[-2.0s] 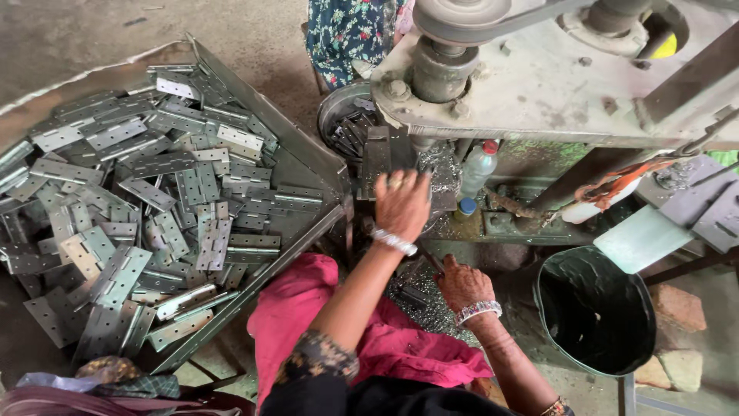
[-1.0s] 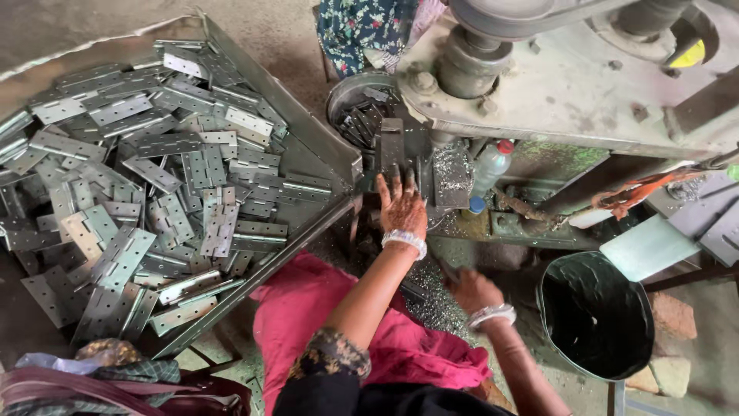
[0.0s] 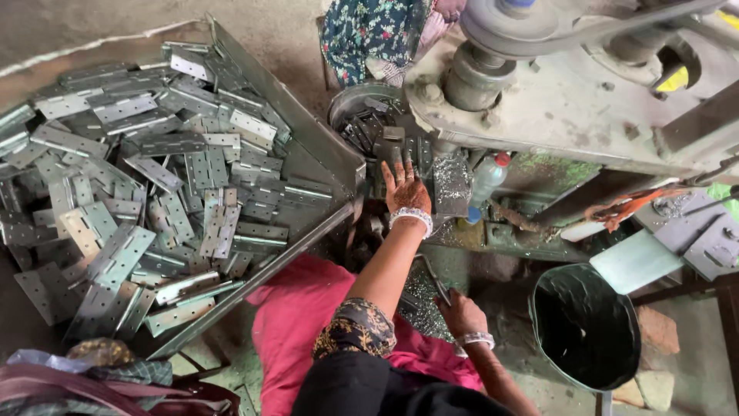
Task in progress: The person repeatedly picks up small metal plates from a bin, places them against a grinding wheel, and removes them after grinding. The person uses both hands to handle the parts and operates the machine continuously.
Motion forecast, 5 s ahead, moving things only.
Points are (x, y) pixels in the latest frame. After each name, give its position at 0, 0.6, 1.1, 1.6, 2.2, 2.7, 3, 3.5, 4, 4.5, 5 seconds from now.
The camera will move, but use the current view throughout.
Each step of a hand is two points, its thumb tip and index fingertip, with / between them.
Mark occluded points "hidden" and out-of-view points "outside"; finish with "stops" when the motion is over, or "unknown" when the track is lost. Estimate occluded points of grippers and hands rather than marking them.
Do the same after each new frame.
metal lever handle: (436, 283) (440, 256) (438, 256) (435, 267) (437, 285) (438, 267) (437, 284) (437, 270) (438, 270) (436, 265) (436, 281)
steel hinge: (307, 194) (316, 195) (412, 198) (413, 188) (416, 185) (415, 166) (415, 167) (414, 170) (416, 172) (415, 182) (416, 171)
left hand: (416, 184)/(411, 172) (312, 197)/(316, 171) (399, 201)/(399, 197) (422, 211)/(411, 193) (413, 204)/(412, 187) (410, 196)/(410, 186) (411, 192)/(410, 178) (419, 206)/(410, 183) (426, 200)/(419, 195) (423, 200)/(412, 179) (416, 199)/(412, 187)
right hand: (437, 293)/(452, 291) (451, 254)/(462, 247) (445, 260)/(456, 253) (434, 281)/(449, 279) (437, 289)/(451, 291) (439, 288)/(454, 291) (432, 291)/(447, 294) (437, 284)/(451, 279) (434, 276)/(445, 269) (434, 279)/(450, 276) (435, 290)/(450, 290)

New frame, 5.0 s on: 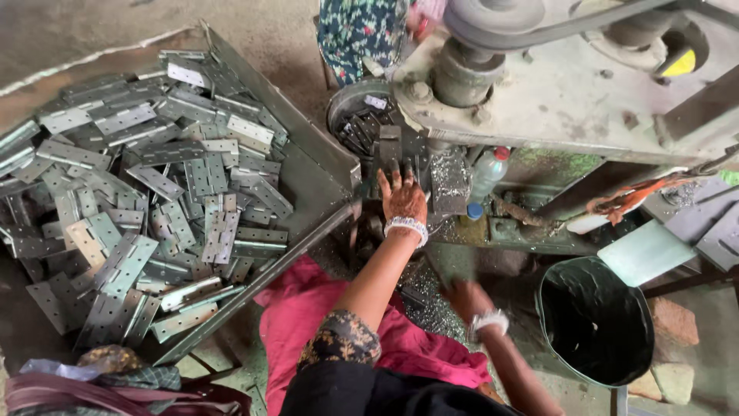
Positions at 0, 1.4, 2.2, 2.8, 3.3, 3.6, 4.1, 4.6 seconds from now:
metal lever handle: (440, 277) (442, 260) (437, 265) (440, 267) (439, 285) (437, 275) stops
steel hinge: (413, 168) (414, 151) (414, 151) (414, 151) (414, 151) (414, 151) hidden hidden
steel hinge: (270, 196) (276, 200) (408, 186) (413, 193) (414, 185) (413, 179) (414, 176) (414, 165)
left hand: (417, 195)/(413, 183) (280, 190)/(283, 178) (401, 205)/(399, 190) (422, 217)/(413, 208) (428, 205)/(415, 189) (421, 200)/(413, 184) (412, 208)/(417, 188) (415, 193)/(413, 176)
right hand: (439, 287)/(455, 286) (456, 261)/(460, 247) (430, 281)/(450, 257) (429, 280)/(448, 261) (434, 290)/(450, 290) (440, 284)/(455, 284) (434, 288)/(447, 287) (434, 286)/(449, 290)

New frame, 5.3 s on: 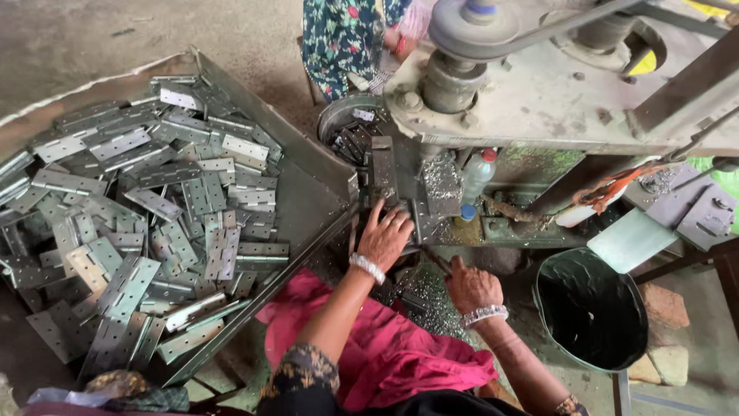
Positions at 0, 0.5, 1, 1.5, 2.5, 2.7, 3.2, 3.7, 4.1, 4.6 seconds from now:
metal lever handle: (440, 263) (436, 258) (438, 285) (439, 267) (439, 284) (444, 276) (441, 263) (439, 273) (434, 271) (437, 283)
steel hinge: (404, 210) (405, 202) (407, 195) (409, 183) (407, 166) stops
steel hinge: (262, 254) (262, 254) (262, 254) (262, 254) (262, 254) (262, 254) (264, 246) (403, 206) (411, 206) (405, 192)
left hand: (409, 226)/(412, 217) (422, 221)/(409, 212) (420, 213)/(406, 202) (417, 204)/(408, 199) (416, 190)/(408, 172) (407, 210)/(403, 194) (265, 246)/(273, 225) (413, 206)/(412, 200) (409, 214)/(399, 198) (409, 212)/(401, 203)
right hand: (444, 280)/(458, 269) (444, 275)/(457, 264) (441, 295)/(457, 296) (441, 284)/(460, 287) (436, 294)/(452, 294) (448, 293)/(461, 289) (444, 281)/(460, 274) (438, 286)/(453, 275) (434, 288)/(450, 276) (436, 290)/(453, 292)

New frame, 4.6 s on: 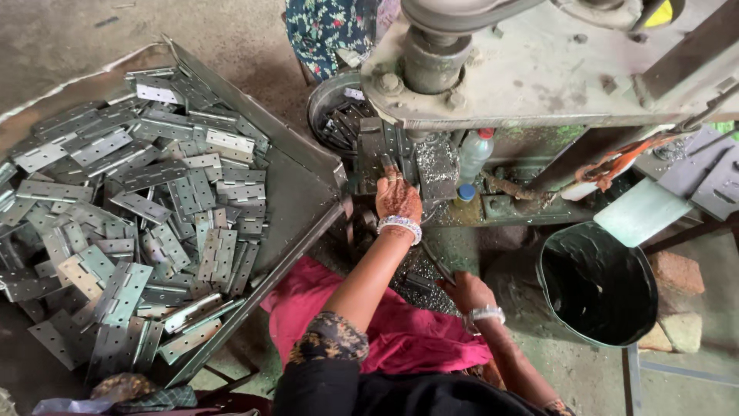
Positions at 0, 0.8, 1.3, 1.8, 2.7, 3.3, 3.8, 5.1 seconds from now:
metal lever handle: (439, 266) (437, 261) (438, 262) (438, 258) (434, 243) (438, 245) (436, 262) (440, 262)
steel hinge: (400, 176) (399, 157) (398, 157) (397, 151) (400, 182) (401, 167) (397, 167) (400, 149)
left hand: (406, 195)/(399, 186) (406, 189)/(401, 171) (401, 184)/(398, 165) (410, 178)/(398, 157) (417, 198)/(402, 183) (413, 187)/(402, 177) (405, 193)/(403, 183) (407, 172)/(401, 155)
right hand: (438, 273)/(456, 274) (440, 267)/(457, 269) (434, 273)/(450, 274) (443, 276)/(457, 271) (452, 253)/(456, 245) (452, 262)/(459, 260) (443, 272)/(454, 261) (445, 275)/(460, 270)

